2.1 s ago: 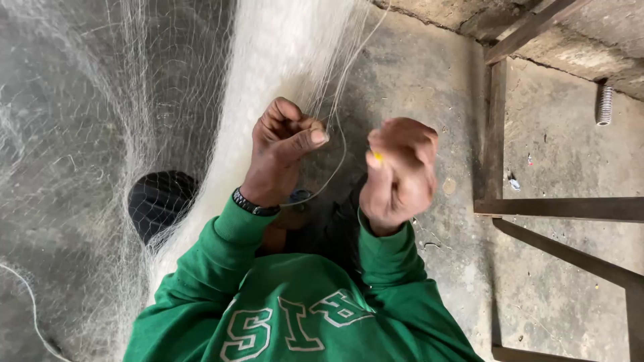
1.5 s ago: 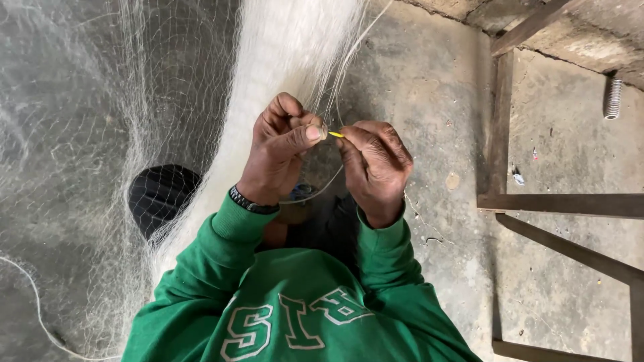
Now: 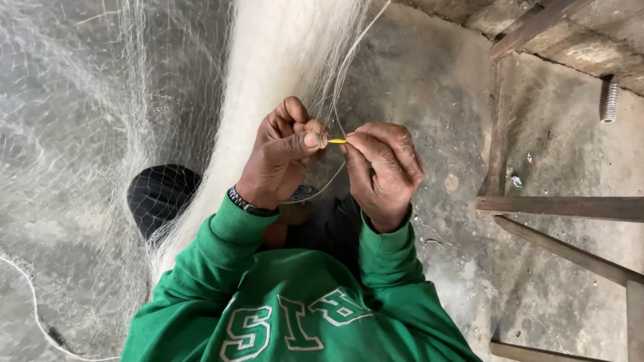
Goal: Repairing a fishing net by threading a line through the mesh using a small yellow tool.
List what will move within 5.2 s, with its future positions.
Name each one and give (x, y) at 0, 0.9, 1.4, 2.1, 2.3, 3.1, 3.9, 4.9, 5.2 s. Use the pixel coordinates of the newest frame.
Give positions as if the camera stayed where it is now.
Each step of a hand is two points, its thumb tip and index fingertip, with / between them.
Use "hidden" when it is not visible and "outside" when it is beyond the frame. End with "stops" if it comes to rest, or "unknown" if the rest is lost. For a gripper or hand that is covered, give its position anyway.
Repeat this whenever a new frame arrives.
yellow netting needle: (338, 141) (370, 174) (362, 238) (349, 166) (338, 152) (337, 173) (360, 147) (401, 165) (420, 161)
white fishing net: (274, 80) (265, 77) (273, 84) (279, 95) (274, 100) (273, 91) (279, 89) (265, 100) (263, 100)
left hand: (319, 139)/(299, 120) (329, 139)/(304, 128) (328, 145)/(305, 121) (306, 154)/(300, 122) (309, 154)/(309, 129) (322, 147)/(327, 139) (321, 153)/(321, 133) (304, 128)/(298, 121) (325, 130)/(315, 121)
right hand: (345, 138)/(348, 138) (356, 176)/(350, 166) (359, 237)/(346, 242) (348, 174)/(351, 164) (339, 154)/(348, 155) (325, 184)/(321, 190) (381, 131)/(374, 133) (422, 152)/(408, 154) (447, 146)/(432, 148)

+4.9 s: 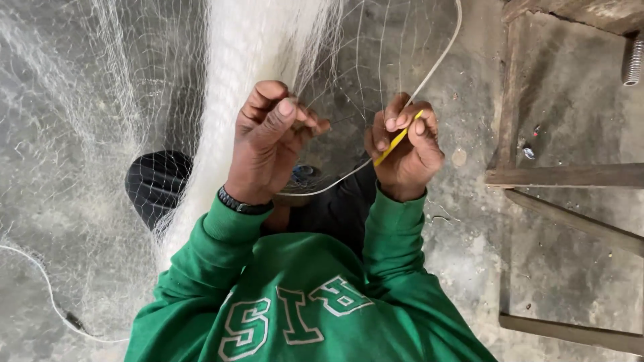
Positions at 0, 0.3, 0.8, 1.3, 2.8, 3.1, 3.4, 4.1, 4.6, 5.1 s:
yellow netting needle: (397, 140) (419, 134) (433, 136) (436, 141) (391, 127) (420, 114) (374, 94) (339, 120) (342, 182) (427, 128)
white fishing net: (247, 75) (244, 76) (244, 55) (254, 53) (251, 40) (248, 42) (246, 43) (244, 42) (242, 47) (258, 37)
left hand: (290, 105)/(284, 97) (313, 106)/(302, 97) (315, 120)/(297, 90) (404, 132)/(398, 149) (322, 85)/(337, 82) (322, 85)/(337, 80) (319, 99)/(334, 92) (328, 111)/(339, 103) (323, 104)/(330, 98) (369, 106)/(379, 40)
right hand: (420, 124)/(406, 127) (448, 116)/(431, 119) (454, 118)/(441, 123) (458, 127)/(442, 132) (412, 110)/(399, 115) (417, 118)/(405, 111) (381, 101)/(377, 86) (349, 105)/(335, 104) (319, 184)/(320, 197) (434, 116)/(441, 107)

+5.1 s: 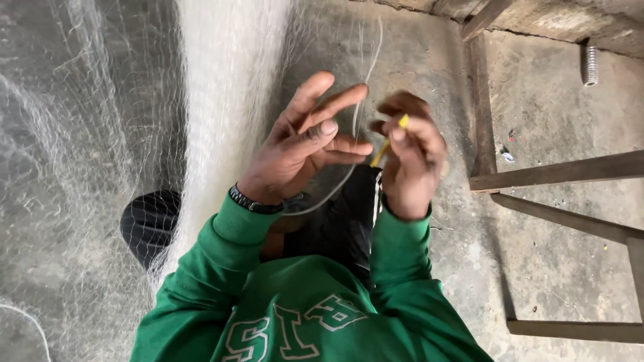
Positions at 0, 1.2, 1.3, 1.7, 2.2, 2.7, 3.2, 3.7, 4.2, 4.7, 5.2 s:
yellow netting needle: (387, 143) (427, 162) (425, 159) (407, 153) (392, 150) (378, 145) (378, 143) (374, 136) (373, 95) (349, 59) (350, 53)
white fishing net: (226, 80) (239, 76) (239, 75) (236, 83) (234, 90) (228, 93) (227, 95) (230, 91) (223, 86) (212, 84) (204, 92)
left hand: (332, 128)/(332, 73) (363, 115)/(350, 65) (344, 113)/(327, 72) (327, 111)/(301, 70) (304, 118)/(293, 84) (313, 142)/(318, 130) (288, 126)/(294, 121) (289, 120)/(296, 114) (282, 134)/(290, 124) (264, 156)/(262, 139) (276, 160)/(275, 139)
right hand: (393, 132)/(396, 123) (447, 152)/(437, 154) (445, 146)/(433, 148) (423, 137)/(413, 142) (402, 135)/(394, 140) (393, 131)/(383, 133) (393, 128)/(381, 130) (388, 119)/(376, 121) (365, 99)/(361, 97) (346, 67)/(342, 64) (347, 60)/(345, 55)

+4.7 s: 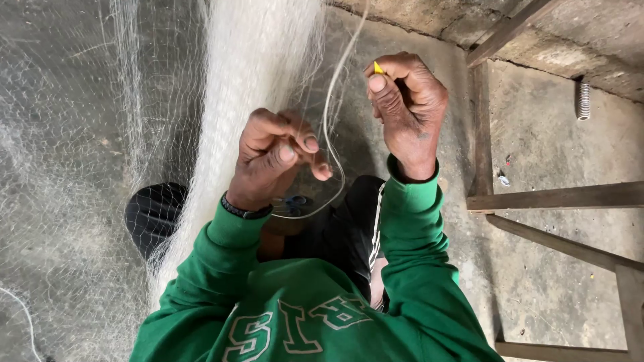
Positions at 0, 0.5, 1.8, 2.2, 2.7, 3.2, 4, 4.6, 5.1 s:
yellow netting needle: (378, 69) (383, 63) (299, 181) (351, 161) (346, 160) (319, 141) (326, 147) stops
white fishing net: (252, 80) (242, 86) (230, 91) (235, 88) (236, 86) (242, 81) stops
left hand: (291, 152)/(291, 135) (300, 157)/(303, 137) (314, 163)/(314, 146) (305, 150)/(313, 139) (299, 147)/(308, 133) (312, 146)/(313, 132) (315, 150)/(314, 139) (318, 149)/(319, 136) (317, 148)/(320, 135)
right hand: (376, 77)/(370, 74) (381, 70)/(377, 65) (311, 189)/(295, 174) (351, 162)/(352, 169) (340, 169)/(345, 151) (322, 146)/(322, 143) (324, 153)/(330, 144) (333, 149)/(338, 147) (327, 149)/(335, 147)

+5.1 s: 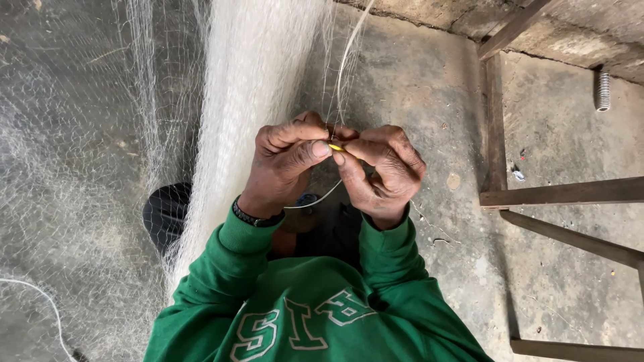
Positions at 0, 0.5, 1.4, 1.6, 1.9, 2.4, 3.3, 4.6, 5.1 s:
yellow netting needle: (336, 148) (343, 151) (357, 143) (356, 146) (351, 143) (342, 156) (348, 150) (380, 142) (373, 127)
white fishing net: (254, 80) (252, 81) (252, 73) (252, 72) (253, 72) (266, 72) (279, 70) (271, 72) (265, 75)
left hand: (325, 147)/(328, 134) (329, 146)/(331, 134) (313, 129)/(324, 109) (326, 125)/(332, 107) (329, 135)/(331, 116) (313, 138)/(320, 124) (331, 146)/(327, 128) (329, 126)/(320, 112) (321, 131)/(318, 120)
right hand: (335, 148)/(343, 146) (335, 152)/(342, 134) (352, 148)/(345, 148) (352, 151)/(346, 152) (347, 147)/(344, 148) (341, 158)/(342, 153) (352, 156)/(350, 149) (371, 145)/(370, 130) (402, 113)/(387, 107)

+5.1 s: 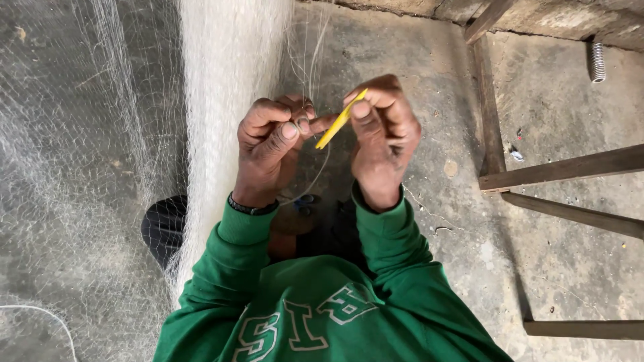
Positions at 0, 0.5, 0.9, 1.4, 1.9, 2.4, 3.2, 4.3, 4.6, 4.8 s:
yellow netting needle: (340, 121) (388, 97) (438, 95) (436, 146) (355, 132) (367, 127) (358, 192) (366, 208) (363, 200) (343, 203)
white fishing net: (229, 80) (232, 86) (234, 91) (229, 94) (228, 95) (226, 93) (225, 96) (222, 97) (223, 94) (226, 92)
left hand: (293, 130)/(289, 119) (280, 132)/(278, 123) (277, 138)/(271, 131) (270, 138)/(262, 129) (268, 139)/(262, 131) (264, 142)/(266, 134) (271, 153)/(273, 140) (310, 148)/(308, 139) (308, 167)/(295, 156) (316, 172)/(309, 166)
right hand: (365, 104)/(352, 99) (418, 87)/(409, 80) (453, 92)/(439, 89) (446, 144)/(433, 147) (339, 137)/(344, 123) (341, 122)/(356, 134) (333, 185)/(318, 183) (333, 195)/(319, 192) (330, 206)/(325, 179) (327, 220)/(316, 188)

